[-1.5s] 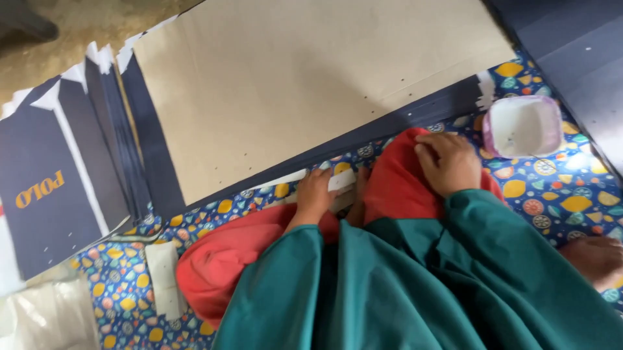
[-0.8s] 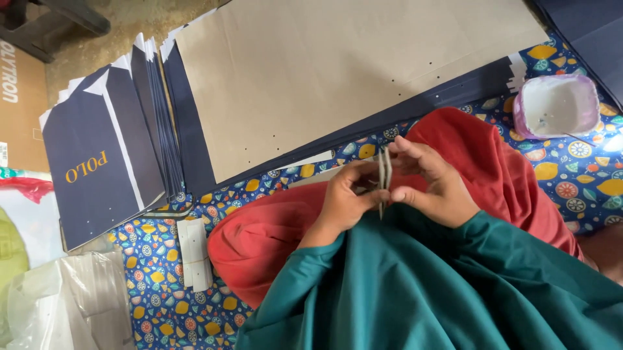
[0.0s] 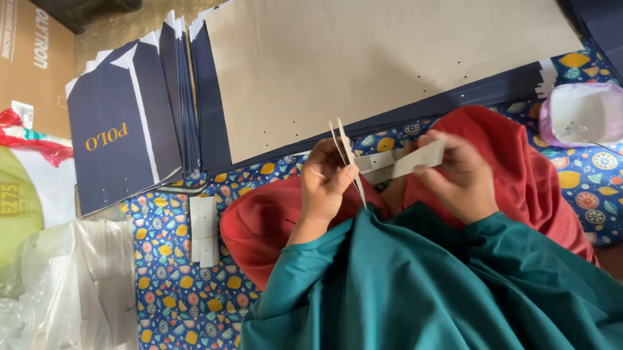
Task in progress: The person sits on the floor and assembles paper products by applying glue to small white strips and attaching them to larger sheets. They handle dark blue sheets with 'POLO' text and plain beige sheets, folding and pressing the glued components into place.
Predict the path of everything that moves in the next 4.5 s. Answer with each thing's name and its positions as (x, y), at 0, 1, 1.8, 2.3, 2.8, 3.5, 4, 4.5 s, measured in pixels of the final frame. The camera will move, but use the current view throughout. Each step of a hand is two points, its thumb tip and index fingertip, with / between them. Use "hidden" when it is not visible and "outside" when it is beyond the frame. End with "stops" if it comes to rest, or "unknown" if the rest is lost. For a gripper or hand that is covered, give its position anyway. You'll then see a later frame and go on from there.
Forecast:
white cardboard strip with holes: (419, 158) (382, 178) (409, 143) (460, 167) (471, 134) (488, 139) (492, 136) (492, 133)
white cardboard strip with holes: (351, 162) (368, 180) (354, 170) (405, 178) (414, 169) (421, 169) (425, 171) (426, 170)
white cardboard strip with holes: (345, 162) (364, 182) (385, 225) stops
thin glue applicator stick: (600, 142) (600, 142) (600, 142) (600, 142) (594, 144) (585, 146) (588, 149) (609, 150)
left hand: (359, 166)/(348, 146) (377, 172)/(370, 152) (339, 156)/(340, 140) (431, 166)/(435, 160) (439, 152)/(429, 144) (443, 153)/(443, 149) (446, 152)/(447, 149) (451, 153)/(450, 149)
right hand: (414, 172)/(433, 131) (386, 203)/(380, 167) (407, 173)/(405, 149) (487, 172)/(496, 153) (592, 148)/(621, 137) (599, 153)/(598, 150) (606, 158)/(604, 155) outside

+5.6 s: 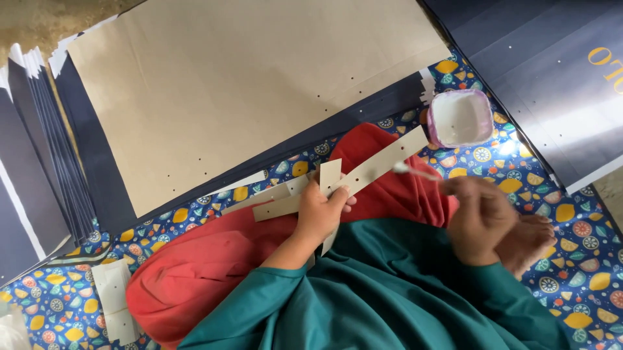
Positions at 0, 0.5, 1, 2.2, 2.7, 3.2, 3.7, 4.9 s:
white cardboard strip with holes: (383, 162) (377, 163) (368, 160) (364, 159) (341, 156) (309, 167) (298, 164) (202, 163)
white cardboard strip with holes: (330, 205) (325, 213) (317, 215) (312, 214) (297, 215) (280, 226) (270, 225) (253, 171)
thin glue applicator stick: (422, 175) (391, 176) (393, 171) (389, 170) (353, 182) (353, 160) (324, 186) (332, 156)
left hand: (347, 185)/(345, 177) (341, 192)/(342, 184) (329, 190)/(330, 183) (326, 191)/(326, 183) (306, 192)/(308, 183) (285, 199)/(288, 191) (273, 198)/(273, 191) (238, 166)/(240, 162)
right hand: (464, 184)/(455, 185) (410, 190)/(412, 191) (424, 185)/(425, 187) (424, 181)/(417, 183) (377, 200)/(376, 196) (385, 170)/(390, 175) (363, 197)/(366, 195) (367, 150)/(354, 147)

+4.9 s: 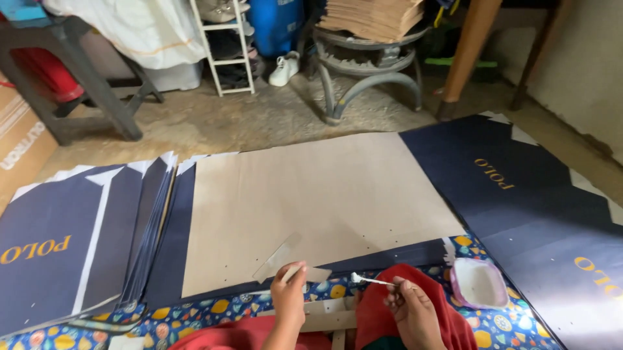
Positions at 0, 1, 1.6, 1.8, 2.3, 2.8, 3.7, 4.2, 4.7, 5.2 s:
white cardboard strip with holes: (311, 274) (335, 250) (335, 254) (331, 253) (322, 251) (324, 253) (317, 253) (323, 256) stops
thin glue applicator stick: (376, 281) (349, 274) (328, 278) (342, 262) (347, 258) (319, 283) (321, 289) (316, 291) (321, 283) (346, 254)
left hand: (302, 267)/(303, 265) (301, 279)/(301, 275) (298, 285)/(299, 281) (294, 284)/(296, 282) (287, 284)/(289, 282) (289, 288)/(289, 286) (286, 288)/(285, 286) (292, 290)/(292, 286) (290, 288)/(290, 285) (292, 284)/(292, 281)
right hand: (405, 283)/(394, 278) (380, 282)/(379, 281) (354, 289)/(356, 290) (370, 273)/(373, 273) (374, 268)/(379, 269) (343, 291)/(346, 292) (346, 300)/(344, 301) (340, 306)/(341, 305) (346, 295)/(350, 300) (367, 265)/(369, 265)

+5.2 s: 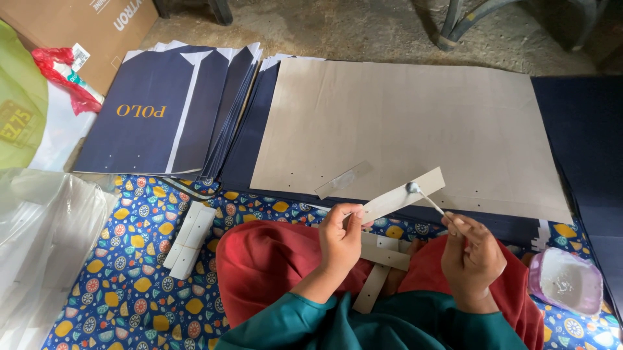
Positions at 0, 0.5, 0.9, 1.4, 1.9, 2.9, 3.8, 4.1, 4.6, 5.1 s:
white cardboard strip with holes: (401, 195) (379, 189) (412, 202) (431, 196) (438, 191) (469, 196) (466, 207) (463, 208) stops
thin glue applicator stick: (431, 202) (518, 270) (574, 313) stops
left hand: (361, 214)/(361, 210) (349, 206)/(347, 202) (384, 210)/(384, 208) (401, 217)/(403, 208) (407, 214)/(411, 196) (425, 198)/(434, 185) (432, 223)/(439, 209) stops
right hand: (453, 222)/(457, 223) (595, 269)/(590, 269) (586, 321)/(595, 321) (598, 326)/(620, 321) (577, 349)/(611, 349) (509, 200)/(509, 197) (499, 207)/(502, 205) (495, 210)/(499, 208) (492, 212)/(496, 210) (490, 210)/(494, 208)

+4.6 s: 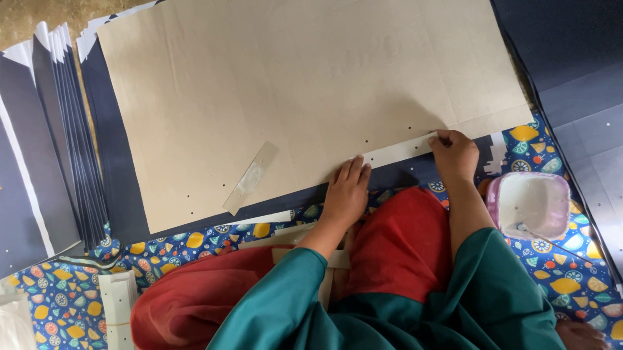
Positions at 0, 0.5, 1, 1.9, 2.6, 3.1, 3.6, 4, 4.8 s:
left hand: (364, 188)/(368, 166) (363, 185)/(368, 167) (363, 184)/(369, 165) (361, 187)/(371, 166) (367, 186)/(373, 164) (370, 185)/(371, 174) (367, 188)/(374, 165) (367, 188)/(370, 173) (281, 194)/(276, 179)
right hand: (433, 140)/(438, 133) (430, 139)/(435, 133) (432, 140)/(436, 132) (432, 142)/(433, 136) (434, 142)/(434, 137) (386, 153)/(387, 153) (436, 135)/(435, 133) (397, 153)/(396, 158) (385, 171)/(389, 160)

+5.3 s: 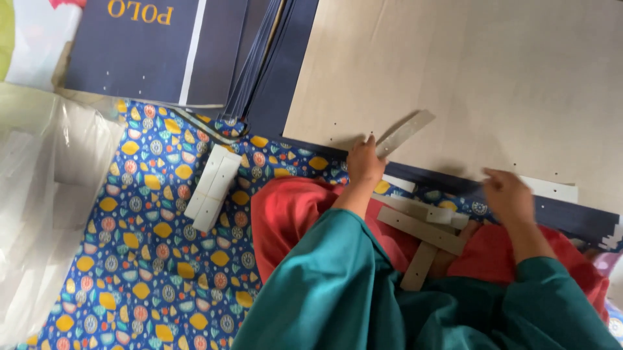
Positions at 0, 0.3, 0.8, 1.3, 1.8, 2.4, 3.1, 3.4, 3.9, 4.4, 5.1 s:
white cardboard strip with holes: (401, 135) (416, 113) (346, 137) (346, 145) (347, 146) (347, 147) (345, 146) stops
left hand: (387, 160)/(373, 136) (402, 158)/(377, 130) (303, 117)/(298, 110) (326, 139)/(313, 120) stops
right hand: (486, 182)/(484, 171) (394, 146)/(393, 142) (364, 154)/(369, 135) (369, 159)/(372, 140) (369, 159)/(372, 141) (368, 162)/(374, 141) (370, 159)/(372, 146) stops

